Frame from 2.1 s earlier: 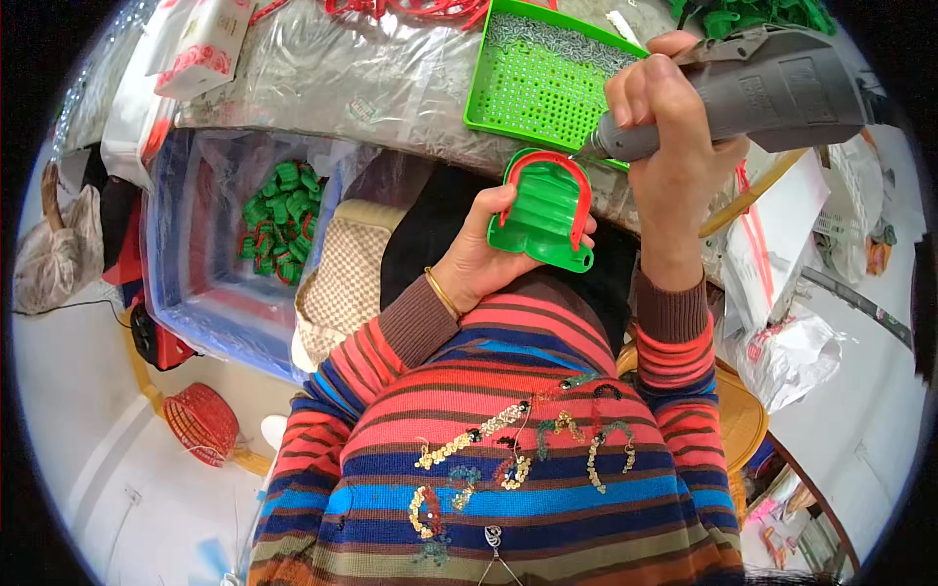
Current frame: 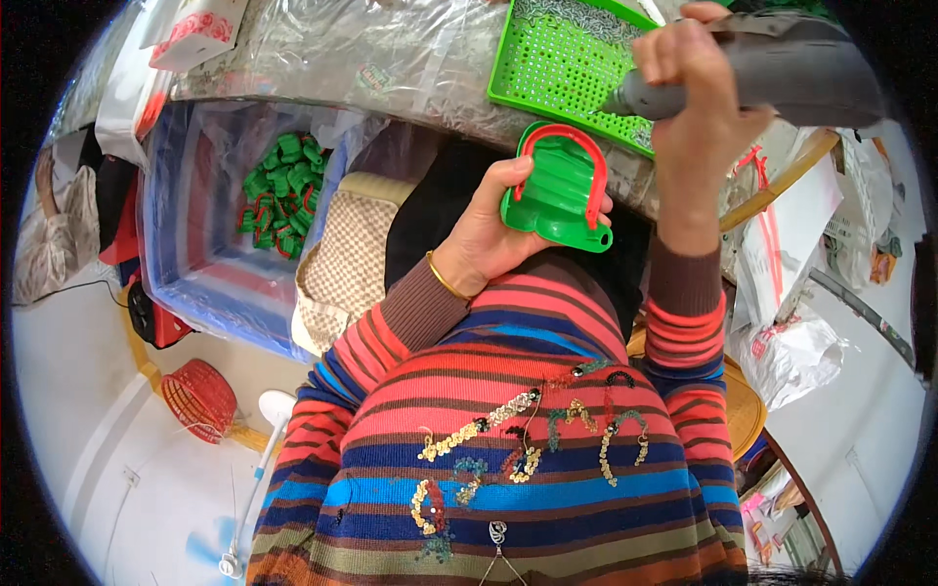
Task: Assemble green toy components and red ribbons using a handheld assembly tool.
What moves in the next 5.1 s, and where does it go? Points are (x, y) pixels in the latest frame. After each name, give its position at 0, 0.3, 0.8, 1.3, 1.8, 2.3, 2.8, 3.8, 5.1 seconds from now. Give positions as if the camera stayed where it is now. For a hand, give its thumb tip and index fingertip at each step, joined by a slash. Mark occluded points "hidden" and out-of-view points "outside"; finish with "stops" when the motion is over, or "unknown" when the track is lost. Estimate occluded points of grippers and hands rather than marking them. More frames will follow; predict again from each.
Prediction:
gray electric screwdriver: (755, 76) (772, 158) (786, 184) (901, 232) (718, 37) (705, 38) (713, 43) (707, 11) (770, 2)
green toy jaw with red trim: (558, 188) (552, 186) (561, 187) (562, 129) (520, 115) (522, 118) (518, 117) (527, 140) (421, 152)
left hand: (526, 151)/(595, 168) (520, 154)/(583, 164) (522, 151)/(590, 160) (511, 85)/(590, 94) (449, 84)/(551, 81) (458, 93)/(554, 90) (458, 94)/(545, 82) (469, 98)/(544, 84) (354, 136)/(457, 104)
right hand: (769, 103)/(757, 53) (713, 125)/(691, 86) (702, 157)/(693, 121) (849, 143)/(861, 120) (650, 6)/outside (639, 10)/(646, 5) (641, 12)/(650, 7) outside unknown

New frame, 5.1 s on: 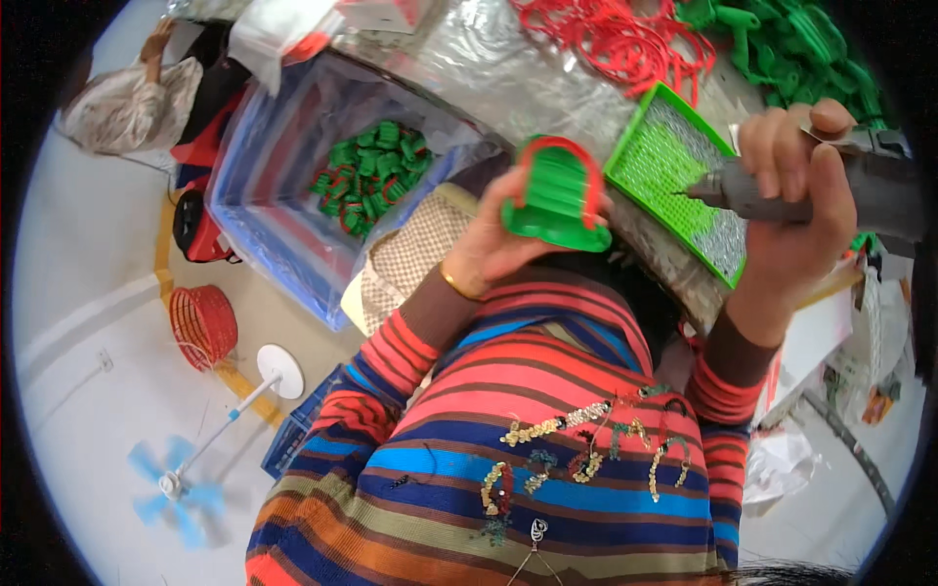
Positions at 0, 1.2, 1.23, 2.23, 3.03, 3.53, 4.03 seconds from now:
gray electric screwdriver: (813, 188) (783, 26) stops
green plastic toy jaw: hidden hidden hidden (664, 302) (600, 242) (590, 227) (629, 243)
red U-shaped plastic strip: hidden hidden hidden hidden hidden (605, 163) (649, 212)
left hand: (518, 163)/(589, 172) (581, 172)/(594, 160) (586, 177)/(598, 164) (675, 239)/(702, 283) (575, 199)/(628, 217) (553, 180)/(620, 210) (604, 193)/(650, 205)
right hand: (832, 183)/(813, 121) (823, 137)/(821, 137) (822, 134)/(819, 135) (702, 318)/(711, 314) (666, 52)/(675, 59) (634, 172)/(639, 168) (681, 254)/(694, 238)

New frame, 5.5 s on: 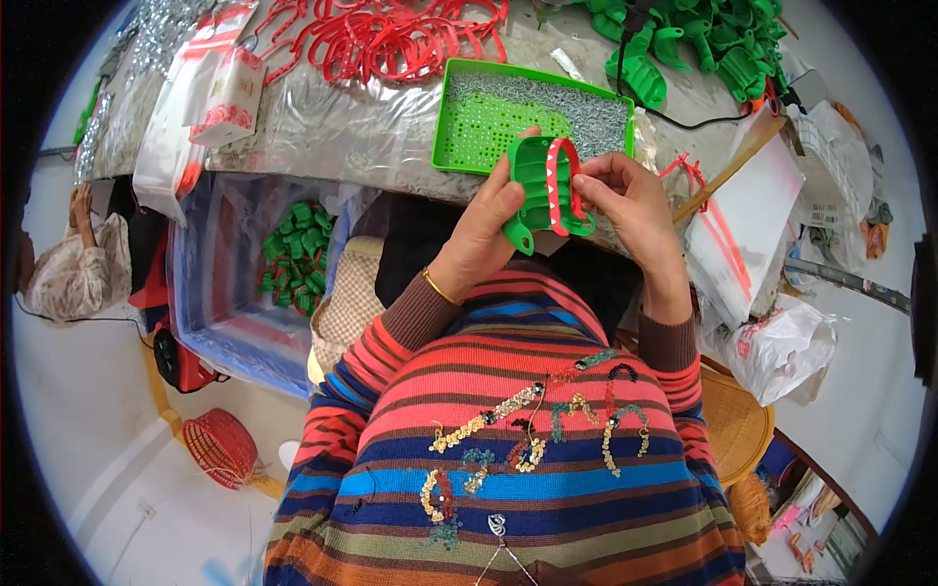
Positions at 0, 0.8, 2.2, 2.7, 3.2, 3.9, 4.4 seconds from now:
gray electric screwdriver: hidden hidden (641, 52) (595, 64) (583, 65) (598, 69) (586, 78)
green plastic toy jaw: (542, 190) (542, 204) (527, 221) hidden hidden (520, 213) (523, 215)
red U-shaped plastic strip: (557, 151) (541, 153) (531, 172) hidden hidden (521, 165) (524, 165)
left hand: (517, 179)/(536, 136) (524, 198)/(544, 157) (498, 198)/(562, 202) unknown
right hand: (577, 178)/(579, 176) (575, 195)/(579, 182) (586, 51)/(590, 39) (547, 67)/(553, 59) (541, 70)/(546, 64) (555, 71)/(555, 54) (552, 78)/(552, 67)

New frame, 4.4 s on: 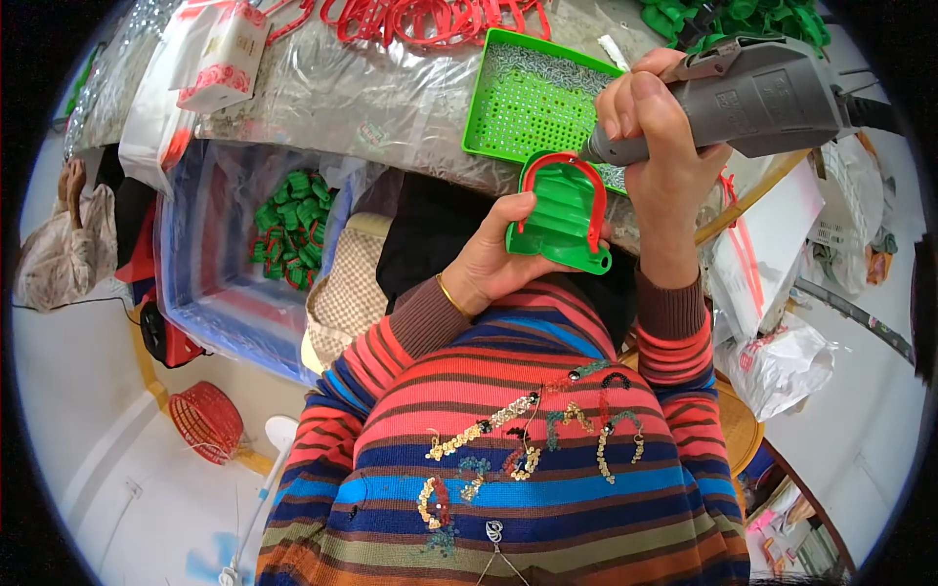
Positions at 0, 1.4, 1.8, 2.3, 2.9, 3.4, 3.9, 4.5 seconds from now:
gray electric screwdriver: (721, 105) (653, 54) (709, 69) (756, 181) (750, 195) (829, 257) (672, 61) (659, 59)
green plastic toy jaw: (560, 215) (547, 212) (550, 212) (548, 206) (549, 207) (550, 218) (541, 212) (538, 214)
red U-shaped plastic strip: (566, 160) (552, 155) (554, 155) (552, 148) (555, 150) (555, 162) (546, 157) (545, 158)
left hand: (528, 183)/(590, 190) (514, 180)/(584, 193) (518, 179)/(585, 193) (515, 174)/(575, 179) (517, 182)/(572, 180) (532, 205)/(581, 189) (501, 177)/(574, 191) (495, 171)/(573, 189)
right hand: (638, 76)/(636, 62) (585, 44)/(591, 38) (641, 38)/(645, 24) (681, 162)/(668, 133) (669, 178)/(658, 157) (800, 246)/(786, 203) (602, 48)/(606, 39) (594, 47)/(600, 41)

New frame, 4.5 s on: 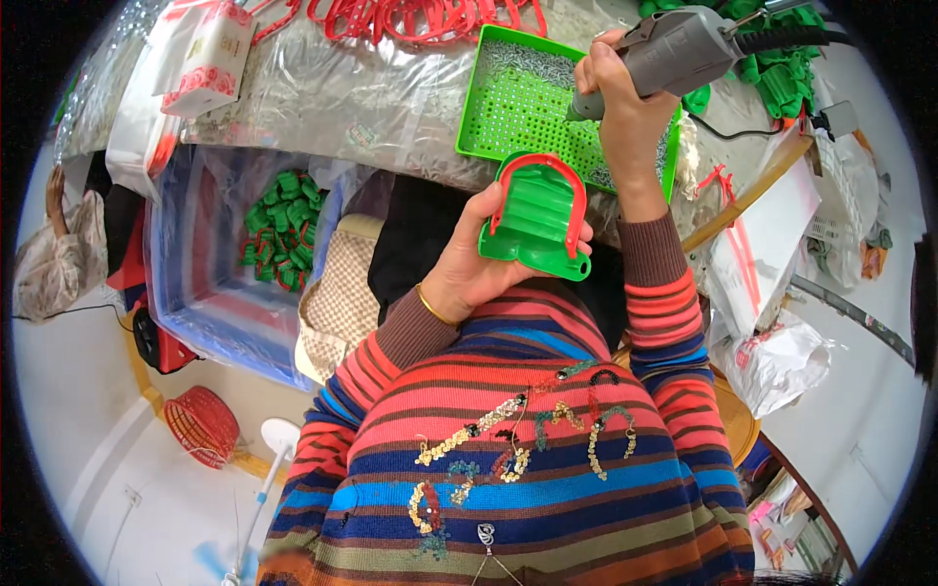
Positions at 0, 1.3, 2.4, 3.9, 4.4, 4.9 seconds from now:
gray electric screwdriver: (663, 59) (673, 117) outside outside stops
green plastic toy jaw: (536, 218) (533, 227) (299, 230) hidden hidden hidden
red U-shaped plastic strip: (544, 160) (509, 164) (297, 208) hidden hidden hidden
green plastic toy jaw: hidden hidden hidden (527, 179) (447, 172) (429, 168)
left hand: (492, 174)/(572, 191) (484, 171)/(551, 169) (263, 231)/(289, 206) (466, 146)/(550, 141) (385, 157)/(470, 135) (369, 159)/(448, 132)
right hand: (596, 45)/(603, 39) (541, 117)/(532, 108) (753, 5)/outside (604, 201)/(594, 185) outside outside

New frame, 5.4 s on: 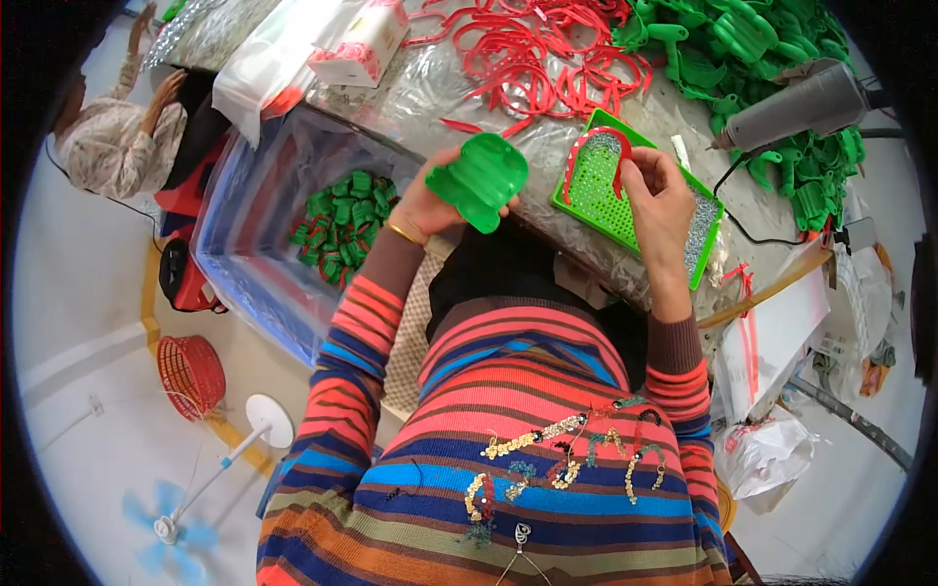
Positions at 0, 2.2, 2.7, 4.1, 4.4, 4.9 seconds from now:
gray electric screwdriver: (794, 108) hidden hidden (715, 163) stops
green plastic toy jaw: (479, 180) (625, 228) (621, 227) hidden hidden (605, 268)
red U-shaped plastic strip: (598, 132) (635, 184) (630, 184) hidden hidden (620, 225)
left hand: (450, 141)/(503, 149) (620, 237)/(615, 177) (620, 229)/(618, 177) unknown
right hand: (626, 162)/(628, 156) (648, 218)/(648, 216) (642, 220)/(645, 217) (669, 140)/(677, 138) (664, 141)/(671, 141) (672, 139)/(680, 138)

